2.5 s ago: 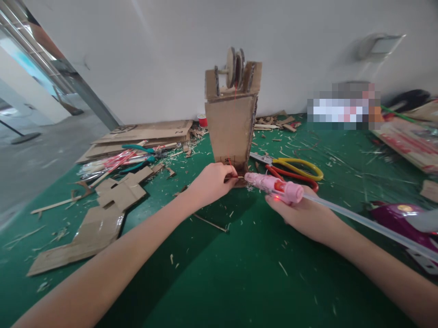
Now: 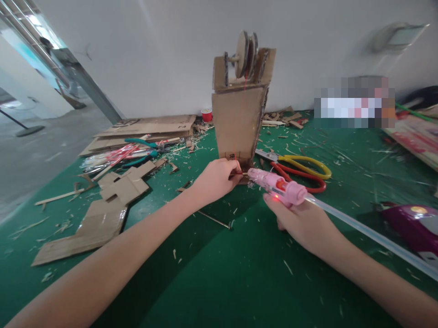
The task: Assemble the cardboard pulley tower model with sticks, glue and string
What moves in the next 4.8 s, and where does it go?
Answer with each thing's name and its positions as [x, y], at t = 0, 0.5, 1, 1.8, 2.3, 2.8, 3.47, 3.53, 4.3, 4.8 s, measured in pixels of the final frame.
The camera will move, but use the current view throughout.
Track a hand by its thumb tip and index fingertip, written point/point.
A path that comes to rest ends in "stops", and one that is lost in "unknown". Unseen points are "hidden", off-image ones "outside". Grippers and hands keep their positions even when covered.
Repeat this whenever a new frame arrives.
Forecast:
pink hot glue gun: [282, 188] [282, 188] [284, 191] [287, 190] [284, 188] [288, 185] [350, 167] [359, 164] [351, 124] [315, 129]
right hand: [265, 196]/[279, 211] [265, 196]/[284, 211] [268, 200]/[282, 213] [269, 200]/[291, 217] [266, 198]/[279, 219] [270, 192]/[280, 211] [317, 174]/[320, 184] [323, 171]/[326, 181] [321, 130]/[325, 129] [303, 138]/[312, 144]

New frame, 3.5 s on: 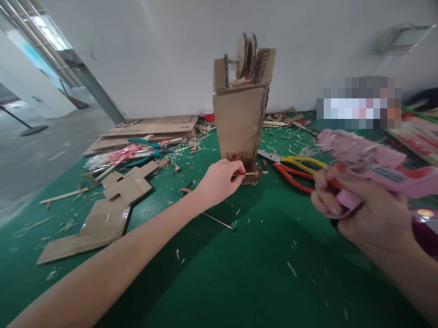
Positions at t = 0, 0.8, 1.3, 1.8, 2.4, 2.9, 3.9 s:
pink hot glue gun: [366, 167] [356, 125] [318, 130] [320, 137] stops
right hand: [327, 173]/[330, 183] [325, 131]/[328, 130] [306, 139]/[315, 145] [313, 152]/[336, 156] [257, 175]/[250, 171] [254, 178]/[249, 175] [257, 181]/[252, 174]

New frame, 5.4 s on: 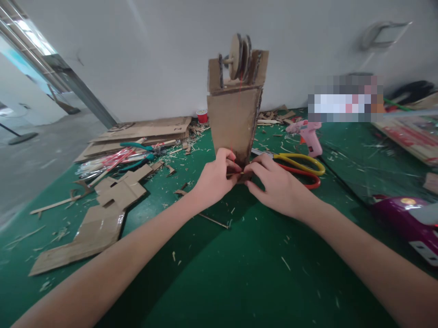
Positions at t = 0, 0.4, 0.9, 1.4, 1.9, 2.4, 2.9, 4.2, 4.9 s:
left hand: [237, 176]/[234, 162] [236, 176]/[235, 160] [236, 176]/[240, 164] [236, 176]/[241, 148] [235, 176]/[241, 153] [237, 177]/[242, 174] [237, 174]/[239, 174] stops
right hand: [252, 180]/[246, 176] [250, 181]/[243, 173] [251, 179]/[244, 173] [251, 180]/[245, 172] [252, 181]/[248, 178] [254, 183]/[250, 182] [256, 175]/[246, 169] [261, 170]/[255, 173] [260, 170]/[255, 173]

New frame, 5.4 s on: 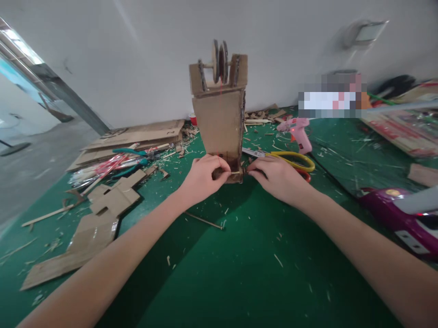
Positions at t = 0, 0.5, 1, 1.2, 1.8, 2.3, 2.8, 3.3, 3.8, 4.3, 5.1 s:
thin red string: [228, 171] [223, 169] [226, 172] [226, 172] [226, 170] [228, 171] [228, 171] [228, 172] [218, 155] stops
left hand: [227, 173]/[229, 174] [220, 165]/[218, 170] [189, 161]/[194, 164] [192, 161]/[196, 161] [224, 175]/[224, 168] [226, 175]/[228, 174] [228, 174]/[230, 172] [227, 175]/[227, 174] stops
right hand: [252, 170]/[247, 172] [251, 171]/[247, 173] [250, 171]/[248, 167] [239, 175]/[237, 170] [234, 172]/[234, 172] [235, 172]/[234, 172] [237, 174]/[236, 172] [239, 169]/[236, 171] [235, 170]/[237, 175] stops

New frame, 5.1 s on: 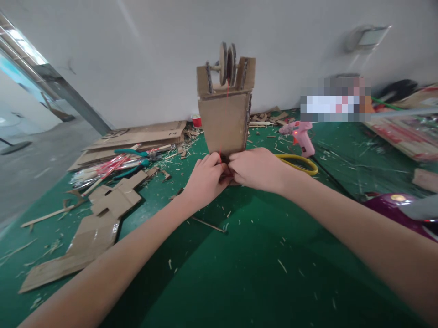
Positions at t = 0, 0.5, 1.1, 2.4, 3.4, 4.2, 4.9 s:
thin red string: [223, 159] [223, 160] [223, 159] [226, 161] [229, 173] stops

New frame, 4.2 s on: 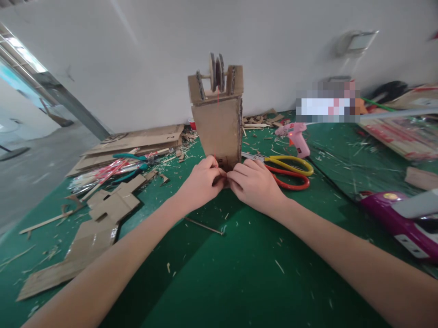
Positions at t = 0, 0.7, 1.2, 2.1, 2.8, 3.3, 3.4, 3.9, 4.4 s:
thin red string: [225, 175] [228, 176] [229, 175] [229, 174] [224, 168] [220, 167] [221, 167] [221, 166] [227, 165]
left hand: [223, 180]/[227, 180] [227, 181]/[228, 178] [231, 179]/[231, 179] [230, 180]/[229, 179] [228, 176]/[234, 178] [231, 178]/[231, 182] [230, 178]/[230, 181] [229, 174]/[230, 178] [231, 174]/[229, 179]
right hand: [232, 177]/[232, 181] [235, 172]/[234, 175] [237, 172]/[234, 175] [237, 173]/[233, 175] [238, 172]/[235, 174] [238, 172]/[237, 175] [240, 171]/[239, 174] [249, 185]/[244, 173] [253, 178]/[250, 174]

